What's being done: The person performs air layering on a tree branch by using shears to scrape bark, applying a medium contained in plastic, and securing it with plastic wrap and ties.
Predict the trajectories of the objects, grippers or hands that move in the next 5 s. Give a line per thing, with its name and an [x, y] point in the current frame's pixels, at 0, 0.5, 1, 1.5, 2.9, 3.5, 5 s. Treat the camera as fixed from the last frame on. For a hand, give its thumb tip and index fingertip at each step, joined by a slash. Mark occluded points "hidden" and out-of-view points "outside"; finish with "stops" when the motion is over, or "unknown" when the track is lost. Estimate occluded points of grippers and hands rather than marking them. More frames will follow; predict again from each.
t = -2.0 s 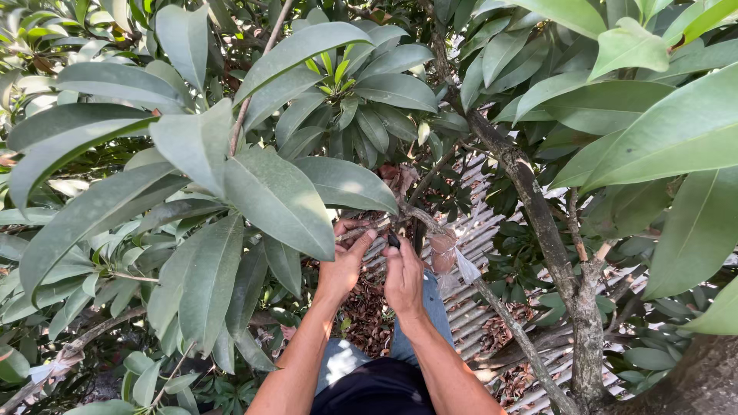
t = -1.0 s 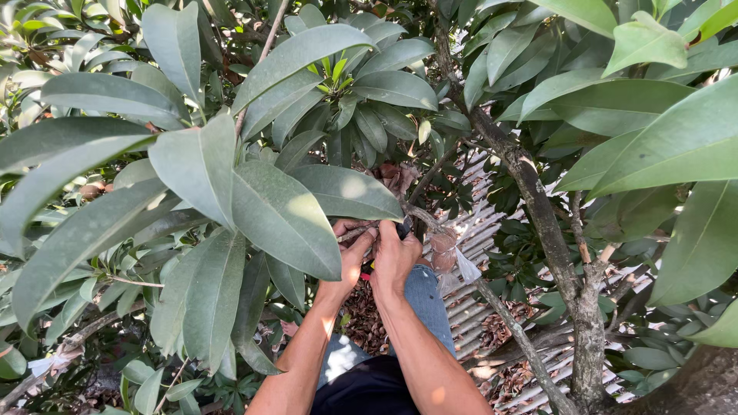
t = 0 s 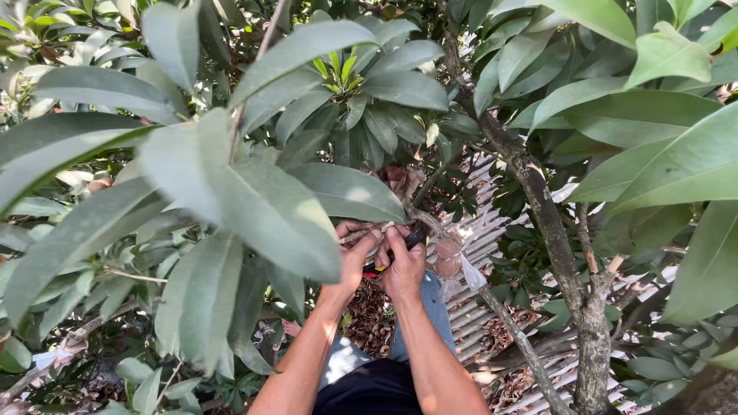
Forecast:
black and yellow utility knife: [399, 247] [401, 239] [406, 233] [401, 259] hidden hidden [378, 283]
left hand: [374, 233]/[369, 229] [377, 232]/[373, 231] [381, 239]/[381, 240] [378, 239]/[377, 228] [352, 226]/[367, 218] [379, 234]/[381, 230] [376, 235]/[378, 222]
right hand: [392, 230]/[389, 234] [392, 228]/[391, 230] [394, 223]/[390, 224] [401, 268]/[406, 247] [393, 231]/[397, 231] [358, 245]/[353, 226] [371, 240]/[373, 223]

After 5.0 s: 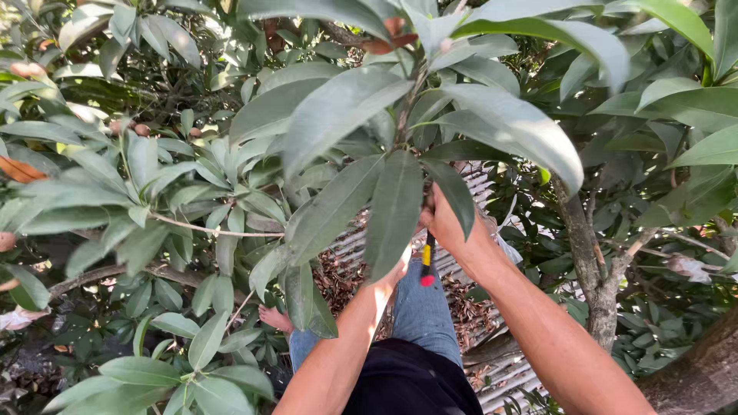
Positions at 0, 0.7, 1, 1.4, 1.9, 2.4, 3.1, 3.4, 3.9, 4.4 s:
black and yellow utility knife: [428, 254] [535, 210] [522, 192] [509, 185] [515, 198] [481, 235] [418, 259] stops
left hand: [414, 213]/[414, 202] [418, 205]/[414, 196] [414, 213]/[407, 196] [413, 208]/[410, 200] [414, 211]/[410, 202] [415, 211]/[408, 199] [412, 220]/[414, 208] [413, 217]/[416, 207] [416, 219]/[417, 211] [405, 196]/[411, 195]
right hand: [426, 212]/[428, 197] [450, 208]/[443, 186] [437, 206]/[437, 190] [435, 209]/[444, 197] [443, 202]/[450, 195] [436, 254]/[446, 245] [431, 215]/[429, 215] [428, 212]/[428, 219] [431, 218]/[429, 215] [433, 210]/[427, 217]

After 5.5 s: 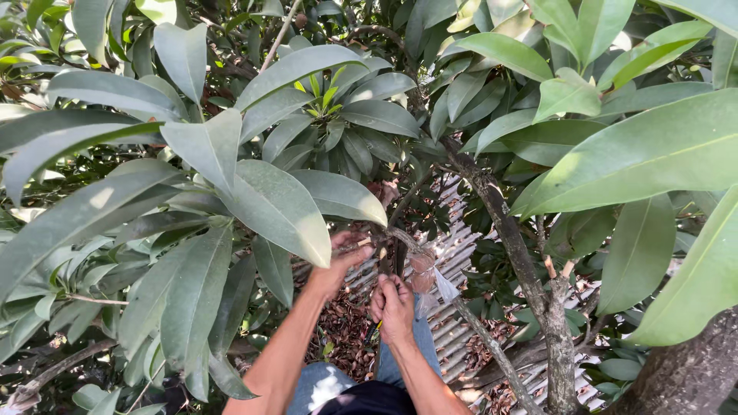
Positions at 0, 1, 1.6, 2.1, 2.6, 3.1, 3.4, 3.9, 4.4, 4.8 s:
black and yellow utility knife: [379, 324] [383, 355] [385, 348] [382, 348] [384, 346] [381, 347] [375, 328] [479, 238] [419, 196] [447, 215]
left hand: [370, 252]/[365, 239] [365, 249]/[370, 245] [366, 247]/[368, 240] [364, 249]/[368, 246] [366, 251]/[357, 242] [367, 246]/[368, 236] [365, 257]/[367, 241] [357, 255]/[349, 222] [351, 256]/[342, 227] [370, 250]/[368, 235]
right hand: [384, 277]/[386, 291] [365, 314]/[365, 317] [374, 314]/[371, 316] [373, 311]/[373, 317] [375, 309]/[376, 315] [374, 312]/[374, 318] [347, 324]/[354, 323] [387, 243]/[381, 187] [398, 207]/[402, 176] [429, 220]/[443, 192]

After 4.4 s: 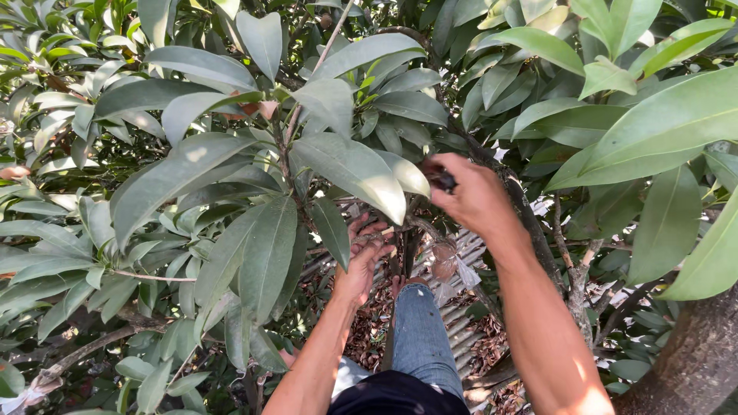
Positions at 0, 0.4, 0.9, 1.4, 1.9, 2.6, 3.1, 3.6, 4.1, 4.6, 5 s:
black and yellow utility knife: [447, 182] [472, 201] [464, 202] [464, 294] [462, 306] [440, 318] [389, 296] [389, 255] [394, 278] [386, 289] [382, 291]
left hand: [377, 242]/[366, 216] [395, 236]/[392, 223] [396, 231]/[401, 223] [390, 238]/[391, 235] [387, 230]/[383, 208] [391, 248]/[392, 224] [335, 243]/[340, 211] [349, 222]/[349, 210] [334, 236]/[332, 209] [361, 275]/[387, 261] [376, 289]/[388, 269]
right hand: [427, 192]/[432, 163] [455, 206]/[468, 179] [441, 206]/[465, 170] [464, 273]/[460, 258] [463, 275]/[451, 252] [434, 293]/[422, 282] [382, 301]/[379, 280] [387, 235]/[375, 224] [400, 293]/[385, 258] [400, 308]/[386, 285] [398, 312]/[384, 297]

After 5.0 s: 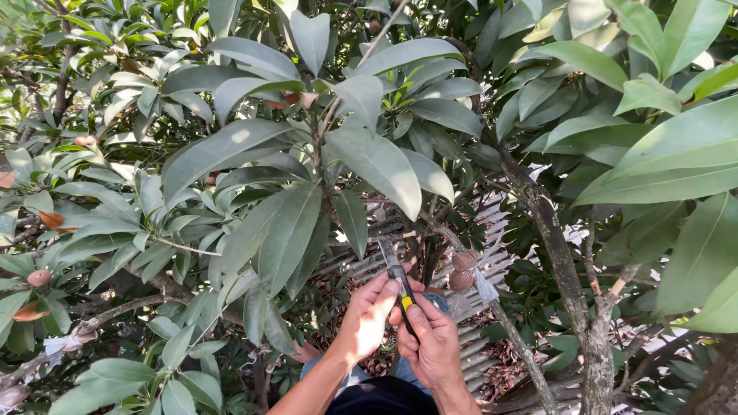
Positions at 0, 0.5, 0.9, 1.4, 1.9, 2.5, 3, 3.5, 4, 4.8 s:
black and yellow utility knife: [401, 288] [398, 288] [400, 292] [406, 292] [403, 260] [400, 222] [403, 236] [407, 250] [410, 263] [395, 298]
left hand: [397, 284]/[410, 267] [400, 291]/[407, 270] [403, 294]/[410, 273] [397, 292]/[406, 271] [368, 219]/[372, 206] [386, 205]/[385, 195] [384, 204]/[383, 195] [380, 205]/[381, 197] [375, 210]/[378, 200] [383, 283]/[399, 270]
right hand: [415, 311]/[402, 294] [409, 317]/[402, 288] [412, 316]/[401, 296] [413, 309]/[404, 293] [412, 253]/[422, 216] [400, 250]/[410, 213] [397, 253]/[408, 214] [399, 252]/[408, 215] [414, 258]/[414, 230] [403, 315]/[396, 283]

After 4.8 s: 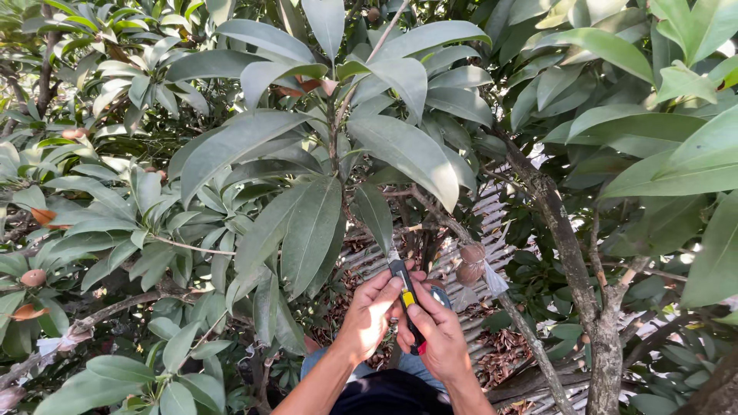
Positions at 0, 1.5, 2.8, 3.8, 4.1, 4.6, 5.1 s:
black and yellow utility knife: [406, 294] [402, 291] [410, 299] [396, 217] hidden hidden hidden
left hand: [394, 279]/[409, 265] [406, 293]/[419, 284] [415, 307]/[419, 274] [368, 213]/[379, 183] [384, 193]/[389, 168] [374, 188]/[381, 168] [372, 197]/[371, 194]
right hand: [415, 311]/[407, 278] [412, 312]/[404, 289] [419, 330]/[412, 289] [402, 208]/[402, 200] [413, 201]/[410, 186] [415, 184]/[412, 168] [413, 188]/[410, 174]

